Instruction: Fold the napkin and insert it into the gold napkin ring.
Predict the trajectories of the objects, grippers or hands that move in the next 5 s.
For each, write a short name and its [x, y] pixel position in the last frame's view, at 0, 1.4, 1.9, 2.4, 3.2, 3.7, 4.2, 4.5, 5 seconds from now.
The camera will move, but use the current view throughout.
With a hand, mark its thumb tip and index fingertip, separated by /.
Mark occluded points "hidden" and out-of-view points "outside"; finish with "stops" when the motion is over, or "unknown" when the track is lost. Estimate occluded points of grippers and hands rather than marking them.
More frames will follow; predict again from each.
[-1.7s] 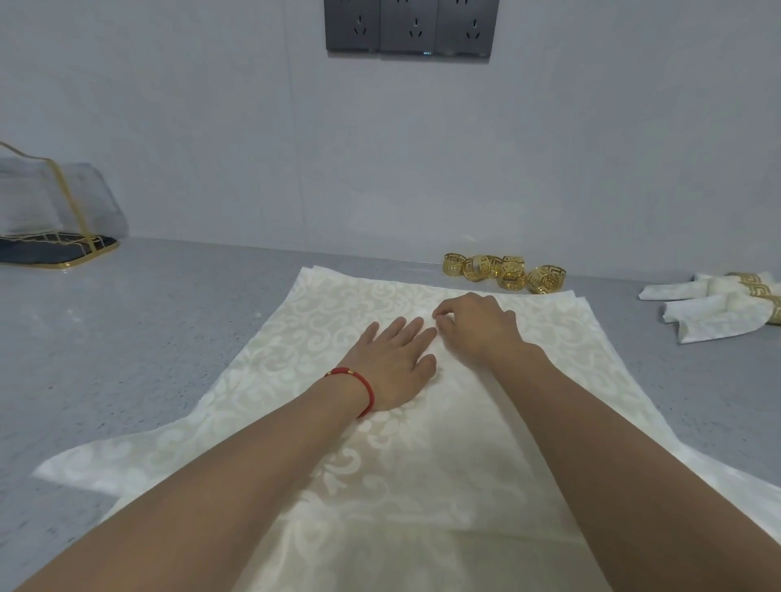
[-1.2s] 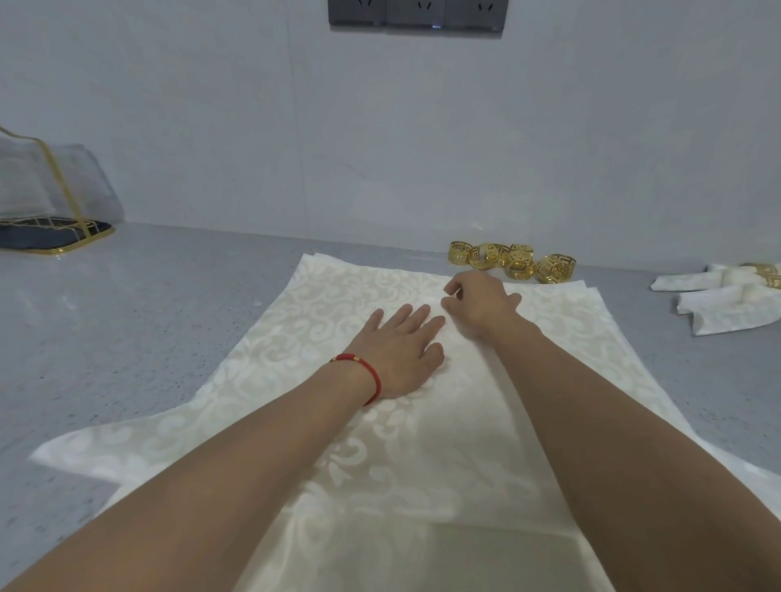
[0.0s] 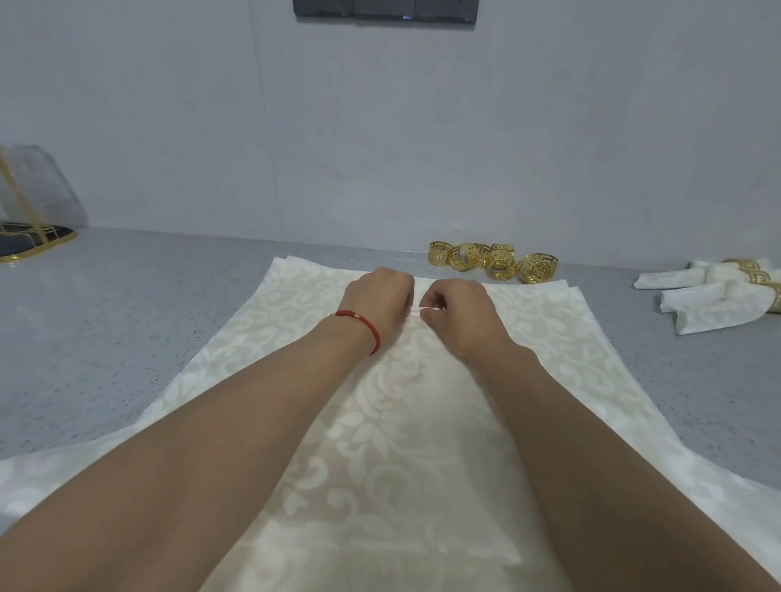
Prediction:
cream patterned napkin: [409, 439] [410, 444] [409, 440] [416, 435] [413, 445] [417, 435] [418, 413] [418, 415] [423, 408]
left hand: [392, 302]/[404, 304] [387, 319]/[398, 314] [376, 331]/[389, 341] [371, 331]/[383, 347] [365, 338]/[374, 342] [351, 347]/[376, 351] [346, 342]/[373, 346] [359, 346]/[373, 346] [356, 353]/[367, 361]
right hand: [431, 312]/[424, 313] [435, 328]/[430, 324] [465, 334]/[443, 337] [463, 333]/[459, 346] [470, 346]/[467, 354] [478, 348]/[465, 355] [493, 354]/[468, 353] [474, 349]/[460, 340] [484, 355]/[471, 358]

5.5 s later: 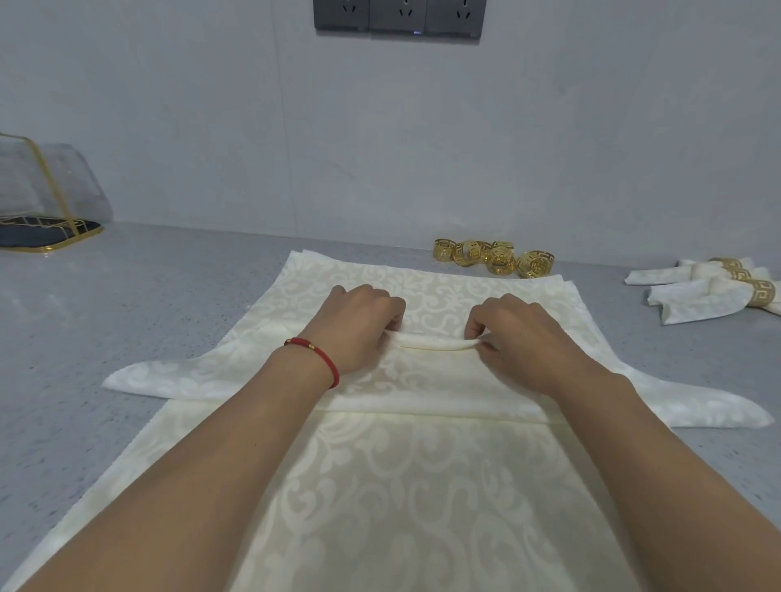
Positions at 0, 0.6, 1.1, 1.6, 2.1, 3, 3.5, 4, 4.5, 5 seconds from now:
cream patterned napkin: [433, 373] [433, 366] [430, 366] [431, 365] [439, 375] [430, 386] [436, 384] [414, 378] [417, 392] [457, 389]
left hand: [378, 327]/[389, 328] [383, 323]/[395, 324] [387, 338]/[395, 336] [388, 344]/[399, 344] [371, 356]/[397, 347] [415, 407]/[432, 377] [370, 377]/[379, 394] [398, 369]/[380, 376] [396, 384]/[405, 380] [432, 378]/[419, 381]
right hand: [488, 340]/[474, 341] [487, 341]/[474, 341] [469, 344]/[469, 347] [472, 351]/[462, 345] [490, 379]/[474, 367] [400, 335]/[428, 310] [475, 351]/[530, 331] [417, 371]/[445, 342] [414, 373]/[443, 340] [495, 379]/[506, 388]

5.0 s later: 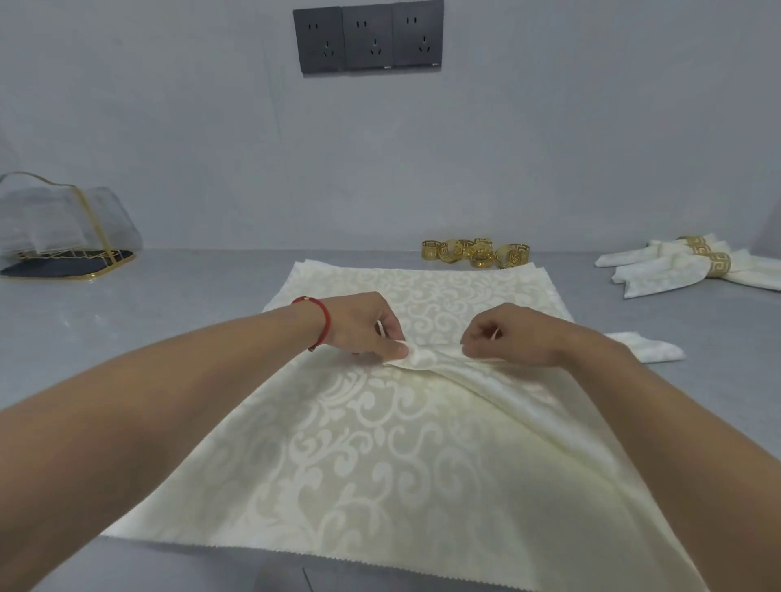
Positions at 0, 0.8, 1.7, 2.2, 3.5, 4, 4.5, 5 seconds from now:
cream patterned napkin: [433, 359] [439, 362] [433, 362] [426, 358] [432, 352] [435, 349] [444, 336] [405, 297]
left hand: [410, 350]/[401, 354] [410, 355]/[391, 357] [422, 358]/[391, 358] [423, 354]/[388, 348] [423, 348]/[406, 349] [423, 341]/[426, 336] [418, 330]/[422, 319] [377, 295]/[380, 287]
right hand: [464, 348]/[476, 357] [471, 348]/[453, 349] [430, 332]/[445, 333] [434, 355]/[419, 351] [435, 345]/[429, 340] [433, 347]/[423, 346] [454, 290]/[450, 301] [504, 259]/[518, 255]

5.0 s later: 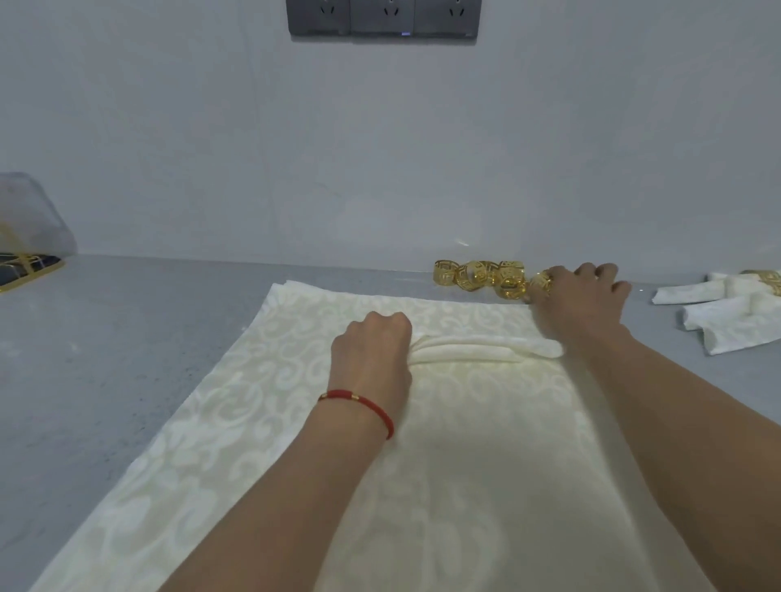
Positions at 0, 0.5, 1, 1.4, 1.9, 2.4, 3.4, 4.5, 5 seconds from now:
cream patterned napkin: [425, 349] [420, 319] [454, 320] [468, 341] [527, 362] [531, 343] [556, 367] [522, 378] [518, 396]
gold napkin ring: [541, 287] [614, 281] [616, 348] [578, 383] [556, 360] [558, 350] [588, 372] [556, 376] [551, 391]
left hand: [384, 343]/[390, 335] [373, 382]/[385, 345] [390, 364]/[394, 354] [400, 378]/[416, 367] [467, 375]/[485, 380] [476, 351]/[478, 366] [497, 364]/[513, 375] [530, 379]/[526, 342] [553, 412]/[547, 375]
right hand: [541, 291]/[556, 286] [607, 281]/[616, 250] [609, 354]/[607, 325] [568, 410]/[582, 374] [538, 374]/[574, 342] [579, 356]/[554, 352] [576, 362]/[569, 369] [593, 345]/[618, 383] [588, 359]/[598, 387]

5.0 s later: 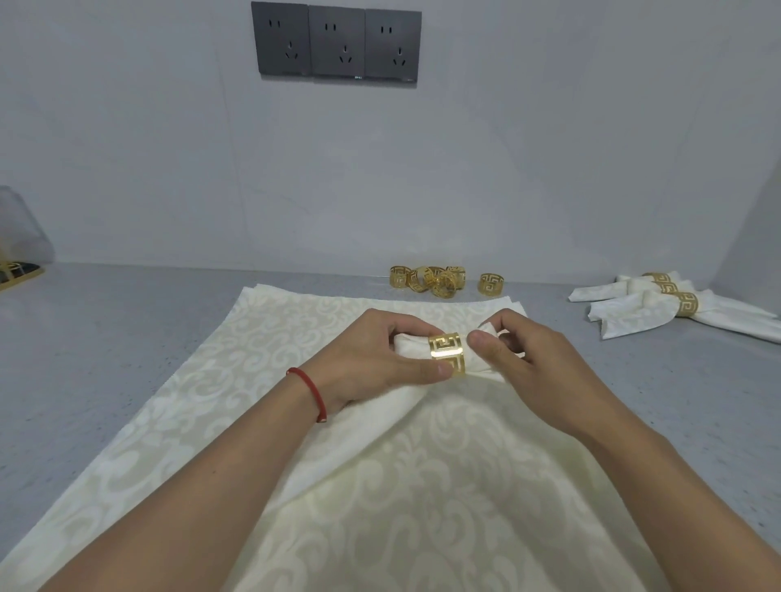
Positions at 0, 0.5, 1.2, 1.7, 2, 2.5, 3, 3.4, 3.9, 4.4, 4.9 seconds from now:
cream patterned napkin: [427, 360] [430, 366] [461, 352] [660, 362] [717, 350] [683, 317] [692, 322] stops
gold napkin ring: [447, 354] [452, 358] [483, 346] [685, 359] [738, 348] [696, 314] [704, 318] stops
cream patterned napkin: [397, 439] [397, 439] [397, 439] [397, 439] [397, 439] [397, 439] [397, 439] [397, 439] [371, 430] [398, 437] [464, 461]
left hand: [452, 371]/[452, 346] [431, 334]/[425, 341] [453, 350]/[450, 324] [666, 353]/[641, 347] [708, 330]/[696, 329] [673, 301]/[650, 298] [593, 349]/[578, 343] [430, 453]/[427, 432] [457, 546]/[420, 462] [377, 418]/[359, 450] [469, 465]/[446, 476]
right hand: [474, 330]/[489, 355] [480, 336]/[481, 335] [515, 335]/[510, 318] [710, 350]/[717, 369] [760, 341]/[759, 349] [725, 310]/[729, 322] [691, 361]/[678, 343] [530, 532]/[517, 489] [485, 417]/[496, 439] [575, 452]/[531, 404] [705, 520]/[726, 539]

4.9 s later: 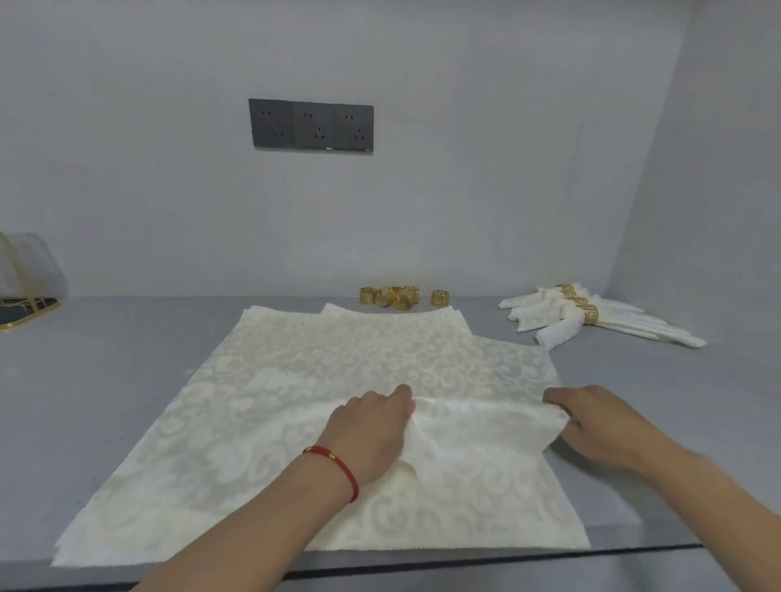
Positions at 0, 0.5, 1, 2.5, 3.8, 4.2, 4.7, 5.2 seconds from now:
cream patterned napkin: [409, 403] [392, 418] [382, 431] [365, 428] [374, 446] [375, 451] [373, 441] [372, 439]
left hand: [409, 398]/[396, 408] [338, 444]/[301, 466] [325, 533]/[347, 510] [341, 332]/[335, 325] [364, 320]/[370, 324] [369, 324]/[369, 327] [364, 325]/[373, 325] [358, 329]/[371, 332]
right hand: [551, 423]/[562, 432] [478, 480]/[441, 475] [466, 470]/[422, 450] [384, 347]/[387, 352] [398, 333]/[385, 335] [380, 329]/[378, 327] [392, 329]/[385, 336] [396, 332]/[386, 331]

